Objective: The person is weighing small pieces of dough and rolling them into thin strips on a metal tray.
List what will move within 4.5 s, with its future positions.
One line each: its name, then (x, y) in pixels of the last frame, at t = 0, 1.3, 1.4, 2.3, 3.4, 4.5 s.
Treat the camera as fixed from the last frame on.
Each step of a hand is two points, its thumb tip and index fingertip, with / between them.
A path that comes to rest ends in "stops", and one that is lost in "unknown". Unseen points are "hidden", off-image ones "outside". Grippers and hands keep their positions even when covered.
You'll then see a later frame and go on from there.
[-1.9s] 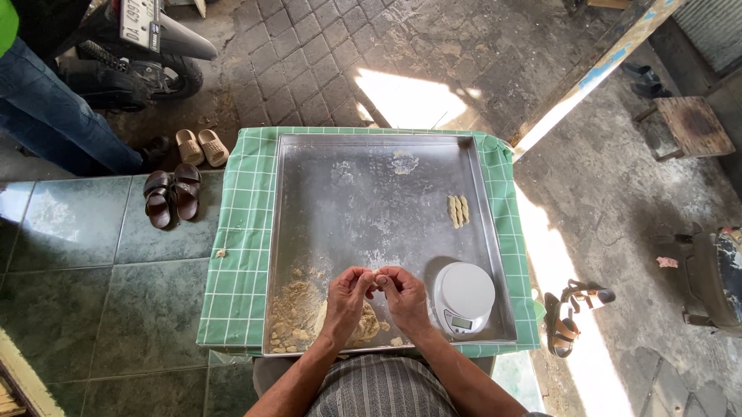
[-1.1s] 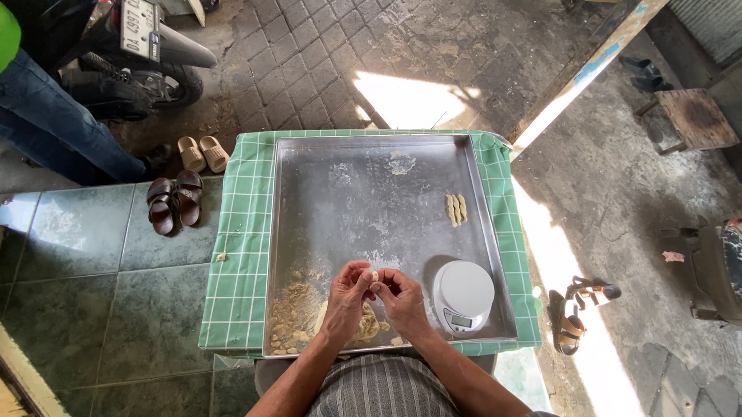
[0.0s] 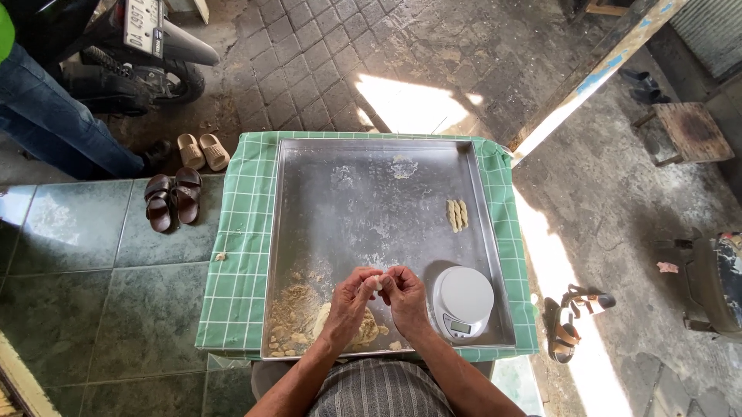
left hand: (374, 281)/(386, 277) (376, 281)/(381, 287) (375, 280)/(380, 288) (378, 278)/(377, 285) (373, 272)/(372, 266) (338, 240)/(379, 189)
right hand: (383, 275)/(384, 282) (380, 289)/(388, 281) (379, 290)/(388, 281) (380, 283)/(380, 293) (378, 274)/(376, 267) (351, 239)/(384, 191)

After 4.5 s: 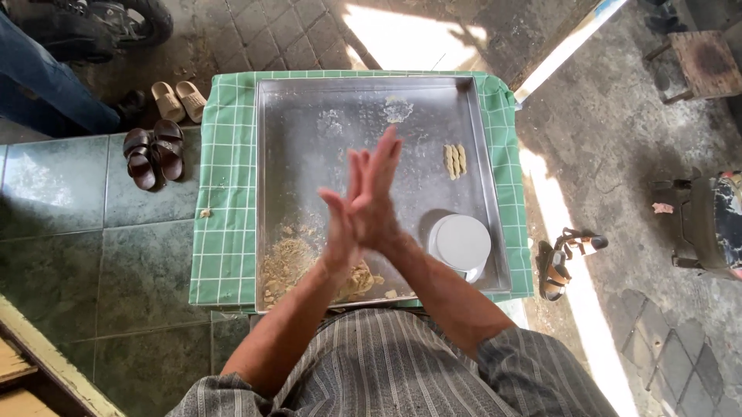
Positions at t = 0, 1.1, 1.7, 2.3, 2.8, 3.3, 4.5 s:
left hand: (325, 191)/(370, 133) (300, 181)/(334, 156) (274, 177)/(244, 164) (276, 179)/(253, 166) stops
right hand: (340, 190)/(375, 133) (344, 212)/(346, 208) (350, 204)/(356, 176) (324, 196)/(327, 159) (325, 185)/(327, 154) (326, 218)/(327, 184) (326, 216)/(330, 183)

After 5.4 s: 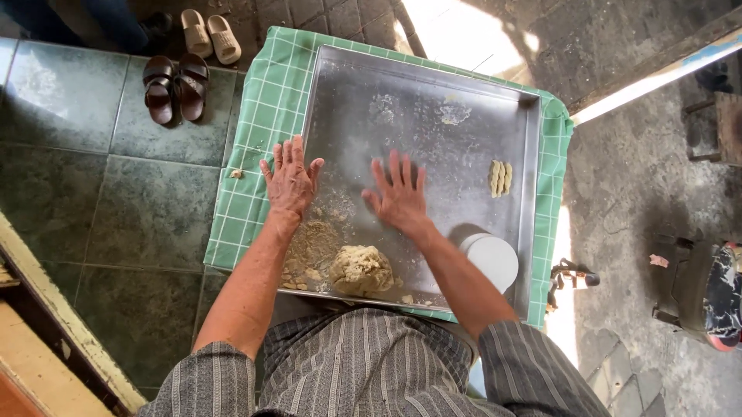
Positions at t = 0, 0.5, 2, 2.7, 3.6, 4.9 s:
right hand: (364, 193)/(373, 162) (361, 188)/(373, 155) (372, 148)/(376, 125) (371, 200)/(374, 169) (359, 203)/(363, 167) (362, 192)/(365, 158)

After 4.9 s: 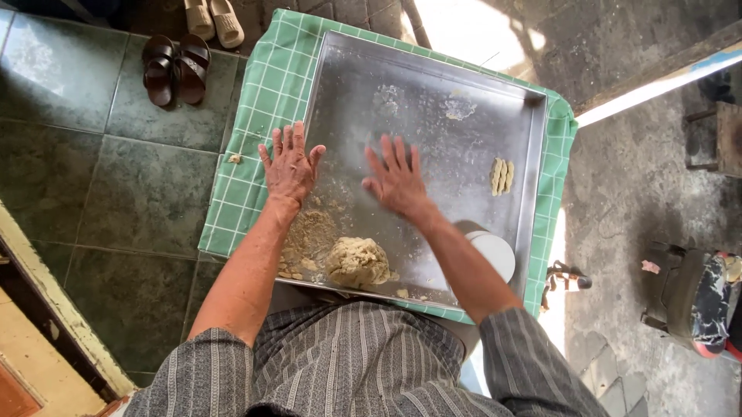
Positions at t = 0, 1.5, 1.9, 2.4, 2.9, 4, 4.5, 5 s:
right hand: (363, 181)/(367, 147) (370, 151)/(377, 118) (389, 188)/(388, 186) (360, 173)/(367, 140) (352, 182)/(361, 147) (357, 213)/(369, 180) (373, 129)/(380, 102) (357, 195)/(365, 160)

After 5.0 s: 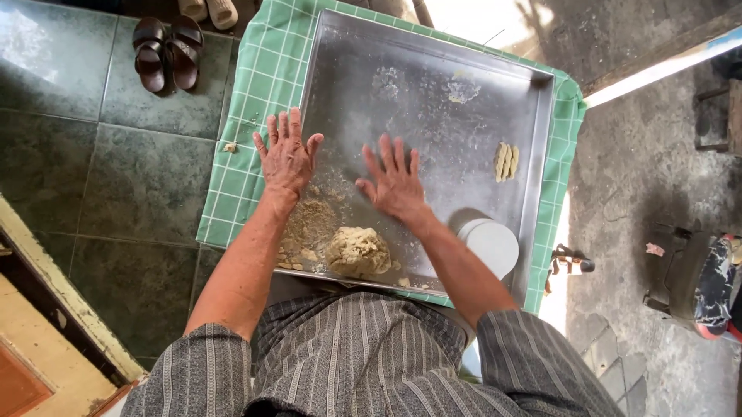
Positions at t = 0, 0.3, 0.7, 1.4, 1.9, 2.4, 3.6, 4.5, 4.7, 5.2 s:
small piece of pale dough: (401, 175) (401, 175) (399, 163) (395, 142) (397, 191) (403, 167) hidden hidden (422, 208) (403, 189)
right hand: (356, 182)/(364, 146) (364, 120)/(369, 92) (361, 204)/(371, 168) (397, 130)/(402, 120) (397, 188)/(396, 170) (373, 131)/(380, 96) (375, 174)/(382, 140) (360, 173)/(362, 135) (355, 209)/(358, 172) (362, 139)/(360, 109)

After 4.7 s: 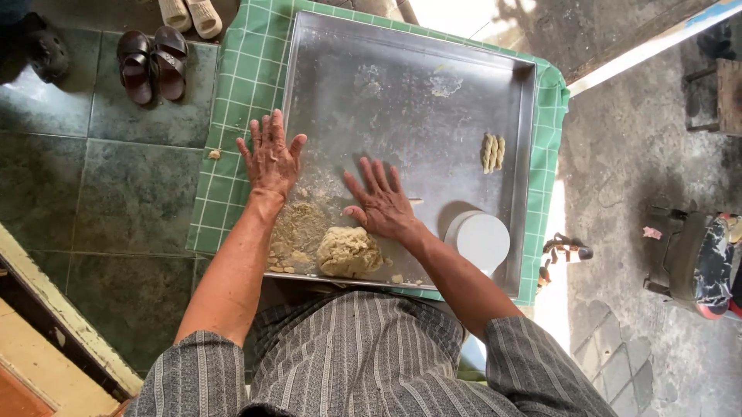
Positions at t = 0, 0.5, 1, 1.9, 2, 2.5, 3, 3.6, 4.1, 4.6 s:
small piece of pale dough: (409, 202) (389, 184) (413, 183) (398, 184) (392, 184) (383, 184) (374, 183) (393, 189) (411, 194) (385, 155)
right hand: (342, 207)/(343, 170) (345, 136)/(341, 106) (343, 178)/(346, 140) (406, 185)/(403, 179) (394, 182)/(393, 163) (362, 136)/(358, 102) (376, 181)/(374, 178) (345, 142)/(348, 106) (350, 205)/(356, 167) (356, 117)/(366, 82)

